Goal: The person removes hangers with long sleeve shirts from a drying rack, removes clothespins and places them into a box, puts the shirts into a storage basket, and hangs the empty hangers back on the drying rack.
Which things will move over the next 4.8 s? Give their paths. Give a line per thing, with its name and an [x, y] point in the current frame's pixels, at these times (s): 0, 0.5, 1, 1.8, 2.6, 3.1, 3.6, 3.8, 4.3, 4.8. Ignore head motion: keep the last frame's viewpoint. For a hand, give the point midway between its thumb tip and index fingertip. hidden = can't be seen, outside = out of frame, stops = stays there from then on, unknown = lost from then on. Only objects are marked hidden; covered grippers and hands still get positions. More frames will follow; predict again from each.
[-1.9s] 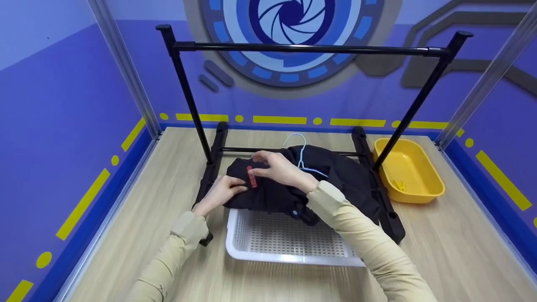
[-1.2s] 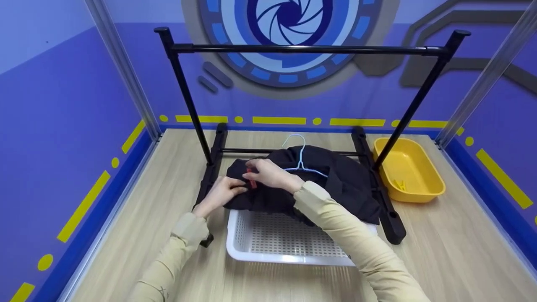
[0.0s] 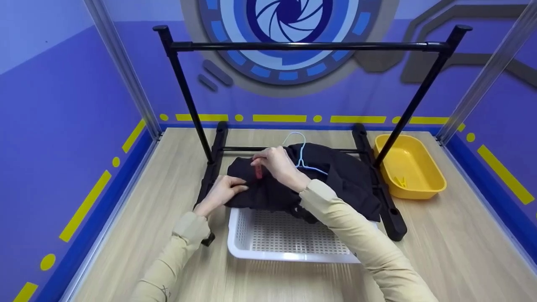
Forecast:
red clothespin: [258, 170] [267, 167] [281, 161] [329, 153] [379, 154] [397, 162] [407, 167] [408, 167] [407, 176] [408, 183]
right hand: [255, 165] [266, 162] [281, 156] [333, 145] [383, 147] [401, 154] [408, 161] [408, 164] [405, 174] [405, 184]

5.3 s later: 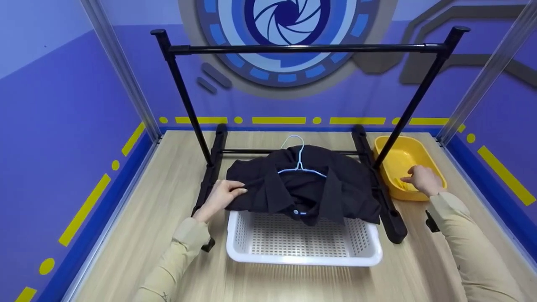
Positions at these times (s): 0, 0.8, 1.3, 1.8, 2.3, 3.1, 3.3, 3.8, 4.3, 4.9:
light blue wire hanger: [300, 170] [300, 170] [300, 170] [300, 170] [300, 170] [301, 170] [300, 168] [302, 164] [302, 159] [297, 162]
right hand: [405, 180] [390, 161] [372, 161] [351, 171] [341, 178] [338, 183] [338, 182] [340, 180] [339, 175] [335, 174]

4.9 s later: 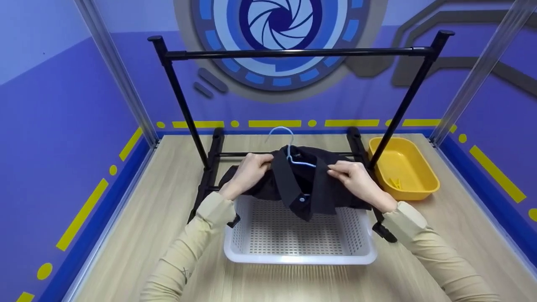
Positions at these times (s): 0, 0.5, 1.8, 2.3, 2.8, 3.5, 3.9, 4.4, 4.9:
light blue wire hanger: [292, 164] [285, 164] [281, 161] [282, 161] [278, 160] [277, 156] [272, 153] [267, 153] [267, 154]
black long sleeve shirt: [298, 181] [296, 181] [295, 176] [294, 176] [293, 176] [293, 172] [291, 169] stops
left hand: [272, 168] [265, 169] [265, 159] [266, 160] [262, 157] [262, 155] [258, 153] stops
right hand: [330, 175] [332, 174] [334, 161] [348, 172] [352, 172] [355, 169] [358, 170] [350, 167] [347, 170]

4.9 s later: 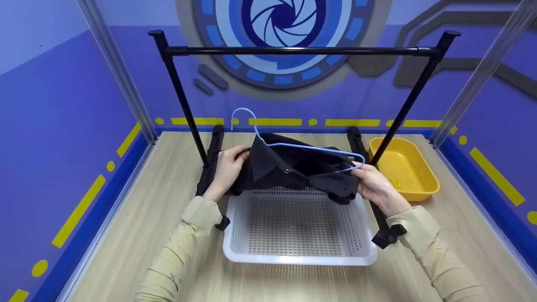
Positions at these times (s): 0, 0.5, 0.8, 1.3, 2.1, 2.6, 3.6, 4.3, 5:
light blue wire hanger: [268, 153] [271, 160] [271, 162] [271, 163] [273, 166] [275, 169] [276, 170] stops
black long sleeve shirt: [289, 168] [287, 172] [287, 176] [289, 177] [291, 180] stops
left hand: [255, 154] [257, 157] [257, 158] [256, 158] [258, 161] [261, 163] [263, 164] stops
right hand: [348, 170] [335, 182] [328, 192] [339, 180] [349, 163] [341, 158] [326, 171] [323, 180] [323, 182]

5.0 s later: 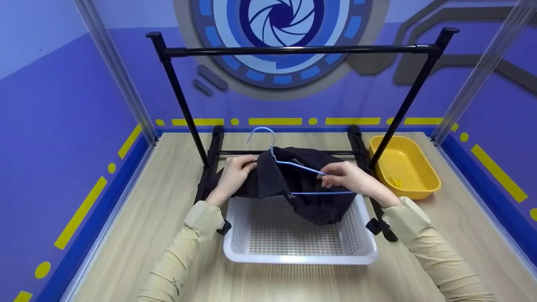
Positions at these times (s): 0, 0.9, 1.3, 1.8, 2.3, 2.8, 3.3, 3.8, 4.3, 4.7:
light blue wire hanger: [277, 173] [278, 173] [282, 173] [287, 173] [290, 174] [293, 175] [298, 175] [305, 175] [308, 174] [312, 172]
left hand: [264, 166] [263, 166] [264, 167] [265, 168] [264, 169] [263, 170] [262, 172] [261, 173] [257, 171] [250, 167]
right hand: [323, 181] [325, 180] [330, 180] [336, 179] [341, 179] [344, 180] [350, 179] [356, 178] [360, 176] [364, 174]

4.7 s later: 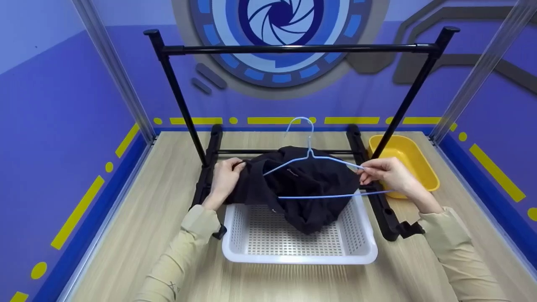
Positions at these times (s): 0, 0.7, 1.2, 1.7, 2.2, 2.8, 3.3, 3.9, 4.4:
light blue wire hanger: [311, 171] [321, 165] [327, 159] [332, 155] [332, 148] stops
left hand: [249, 167] [238, 166] [231, 167] [230, 168] [231, 168] [244, 162] [257, 160] [277, 156] [295, 167]
right hand: [363, 173] [375, 167] [381, 163] stops

